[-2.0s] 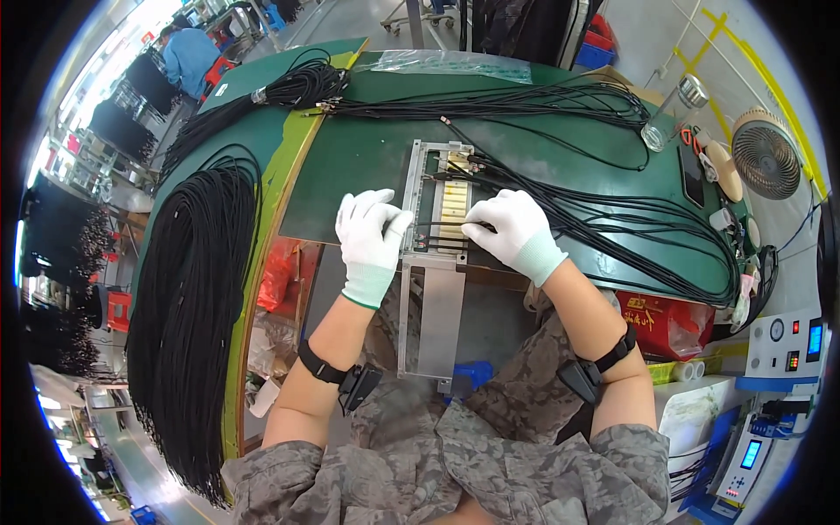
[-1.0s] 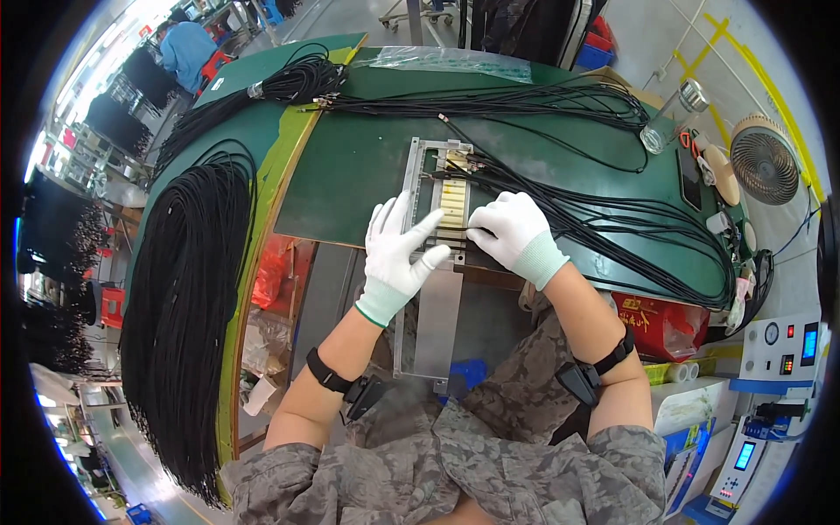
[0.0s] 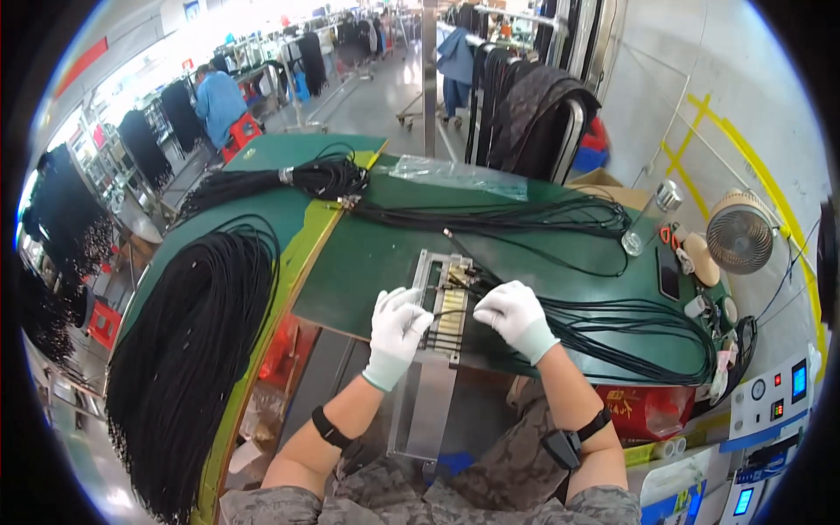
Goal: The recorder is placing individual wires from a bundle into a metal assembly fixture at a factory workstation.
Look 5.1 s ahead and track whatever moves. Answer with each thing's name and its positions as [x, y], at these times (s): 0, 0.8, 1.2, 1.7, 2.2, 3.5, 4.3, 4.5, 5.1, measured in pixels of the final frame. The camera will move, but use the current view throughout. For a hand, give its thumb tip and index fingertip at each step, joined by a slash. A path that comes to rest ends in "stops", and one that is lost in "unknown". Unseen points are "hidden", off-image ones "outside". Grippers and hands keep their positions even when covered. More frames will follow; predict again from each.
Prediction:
black wire: [457, 311] [447, 315] [456, 320] [455, 322] [462, 324] hidden [449, 326] hidden hidden
black wire: hidden hidden hidden hidden hidden [449, 305] [453, 316] [460, 319] hidden
left hand: [432, 322]/[425, 319] [403, 311]/[399, 313] [400, 312]/[404, 307] [411, 317]/[416, 311] [447, 341]/[446, 321] [409, 314]/[410, 320] [414, 315]/[416, 304] [445, 330]/[447, 314] [430, 312]/[424, 314]

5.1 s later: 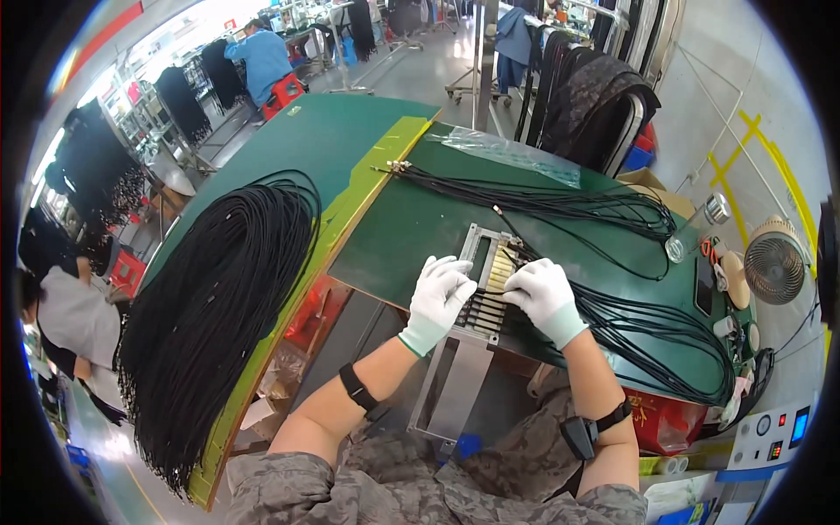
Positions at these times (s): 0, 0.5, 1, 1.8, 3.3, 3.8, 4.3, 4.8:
black wire: [491, 291] [491, 287] [488, 290] [495, 283] [486, 286] [502, 275] [503, 285] hidden
left hand: [472, 287]/[465, 288] [462, 281]/[460, 285] [452, 276]/[452, 276] [466, 282]/[470, 269] [464, 279]/[462, 277] [458, 262]/[459, 260] [482, 282]/[482, 269] [486, 295]/[489, 281]
right hand: [504, 295]/[510, 287] [515, 293]/[520, 289] [508, 297]/[509, 292] [514, 285]/[518, 281] [494, 292]/[498, 286] [522, 280]/[528, 278] [516, 288]/[521, 286] [521, 262]/[527, 256]

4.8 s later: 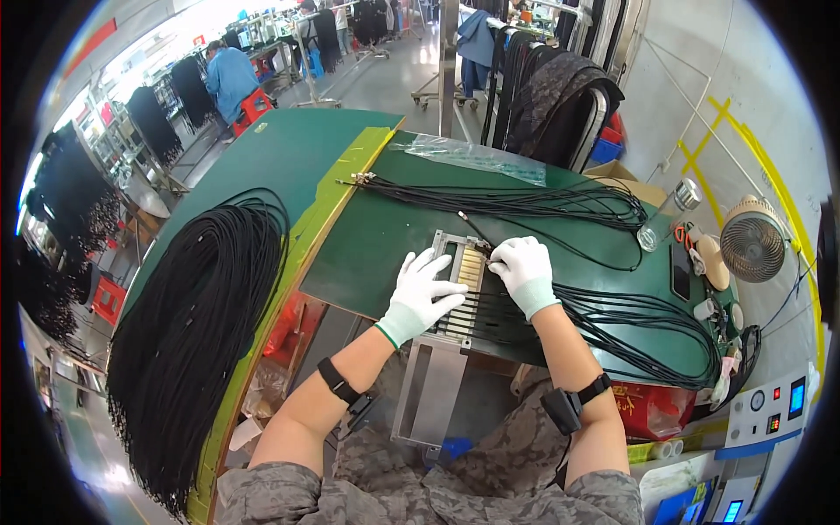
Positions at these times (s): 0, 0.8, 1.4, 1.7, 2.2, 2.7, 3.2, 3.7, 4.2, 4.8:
black wire: [488, 260] [451, 280] [474, 278] [473, 279] hidden hidden hidden hidden hidden hidden
black wire: hidden hidden hidden hidden [484, 253] [456, 277] [471, 269] [476, 275] hidden hidden
black wire: hidden hidden hidden hidden hidden hidden hidden hidden [504, 246] [469, 277]
left hand: [458, 300]/[460, 286] [445, 281]/[442, 281] [428, 267]/[428, 266] [436, 269]/[438, 262] [467, 296]/[467, 281] [443, 272]/[434, 272] [426, 261]/[427, 258] [456, 282]/[458, 266] [467, 291]/[472, 279] [466, 280]/[458, 275]
right hand: [491, 264]/[497, 259] [458, 289]/[457, 281] [496, 281]/[498, 279] [493, 280]/[496, 279] [490, 270]/[493, 264] [469, 282]/[470, 275] [498, 269]/[494, 268] [493, 271]/[492, 270] [515, 248]/[521, 241] [469, 284]/[475, 277]

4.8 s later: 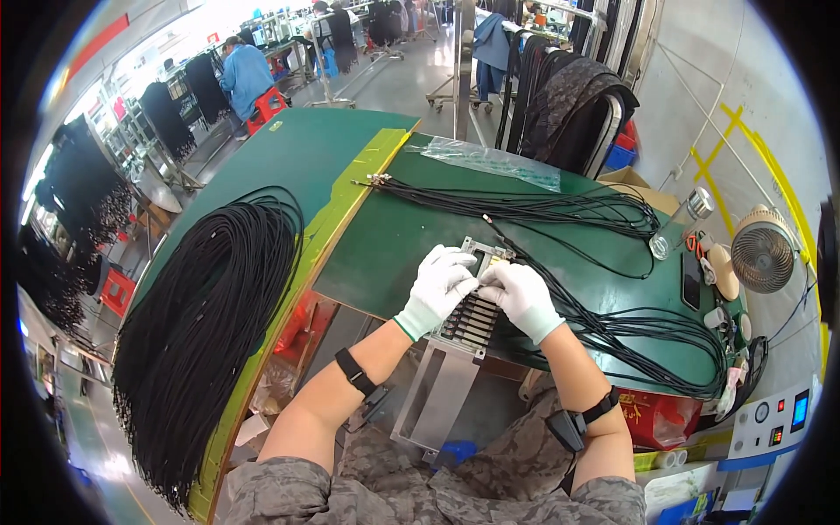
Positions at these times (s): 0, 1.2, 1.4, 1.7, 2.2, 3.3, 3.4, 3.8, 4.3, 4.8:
black wire: [479, 283] [490, 277] [502, 287] [502, 286] hidden hidden hidden hidden hidden hidden
black wire: hidden hidden hidden hidden [518, 261] [477, 286] [474, 286] [480, 286] [492, 283] [493, 288]
left hand: [476, 287]/[469, 281] [443, 259]/[443, 261] [473, 273]/[470, 267] [483, 292]/[486, 278] [483, 298]/[484, 288] [470, 290]/[467, 287] [466, 288]/[464, 286] [447, 273]/[443, 269] [445, 269]/[448, 267] [479, 298]/[479, 277]
right hand: [480, 291]/[486, 284] [510, 278]/[514, 276] [520, 284]/[524, 283] [510, 281]/[517, 280] [523, 270]/[528, 266] [473, 298]/[481, 285] [473, 298]/[482, 286] [497, 295]/[500, 287] [510, 286]/[513, 286] [502, 288]/[508, 285]

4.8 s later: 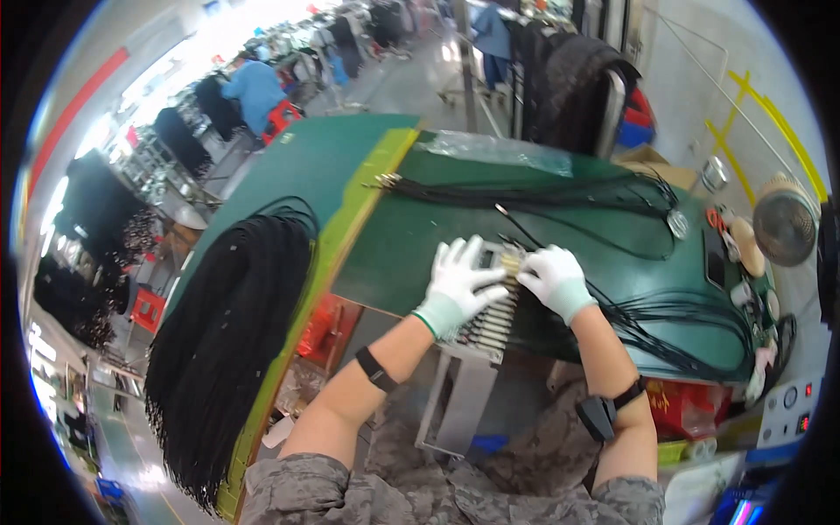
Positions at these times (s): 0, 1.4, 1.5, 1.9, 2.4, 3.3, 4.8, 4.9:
black wire: hidden hidden hidden hidden [525, 249] [503, 269] [517, 263] hidden
left hand: [498, 287]/[497, 267] [470, 257]/[463, 259] [466, 252]/[461, 255] [462, 252]/[463, 251] [503, 279]/[503, 263] [489, 262]/[482, 260] [504, 271]/[505, 256] [503, 274]/[506, 258]
right hand: [521, 276]/[527, 273] [513, 271]/[518, 268] [518, 268]/[523, 266] [524, 266]/[528, 268] [529, 254]/[536, 253] [512, 276]/[517, 269] [530, 257]/[534, 256] [543, 238]/[549, 237]

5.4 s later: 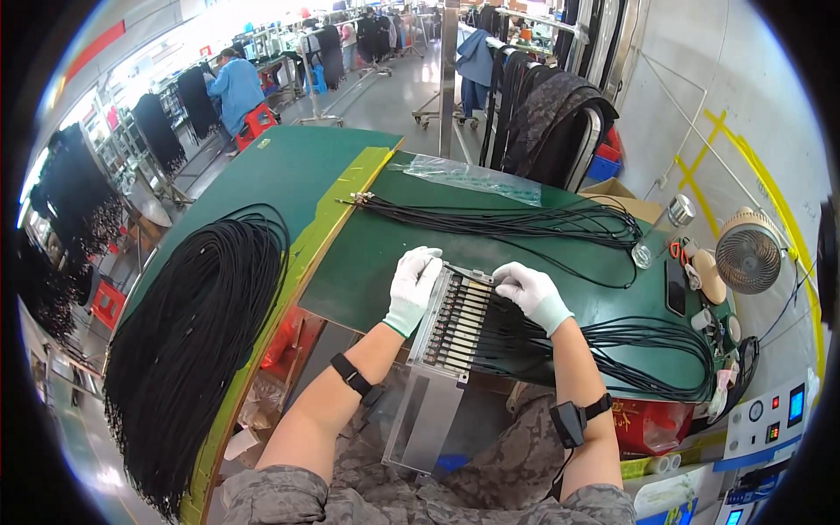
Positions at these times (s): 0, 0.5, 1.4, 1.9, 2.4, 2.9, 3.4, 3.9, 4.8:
metal wire fixture with hinged lid: [448, 343] [448, 343] [448, 343] [448, 343] [466, 313] [466, 324] [466, 324] [453, 315] [482, 364]
metal wire fixture with hinged lid: hidden hidden hidden hidden hidden hidden outside outside [466, 305]
left hand: [435, 264]/[438, 264] [438, 260]/[436, 256] [436, 260]/[438, 259] [437, 256]/[442, 255] [431, 256]/[442, 250] [439, 256]/[452, 252] [403, 242]/[415, 235] [408, 276]/[426, 267] [449, 373]/[458, 356]
right hand: [498, 288]/[499, 283] [499, 278]/[499, 275] [495, 290]/[483, 284] [458, 420]/[427, 408] [496, 300]/[506, 272] [592, 406]/[598, 385] outside outside [455, 278]/[475, 262]

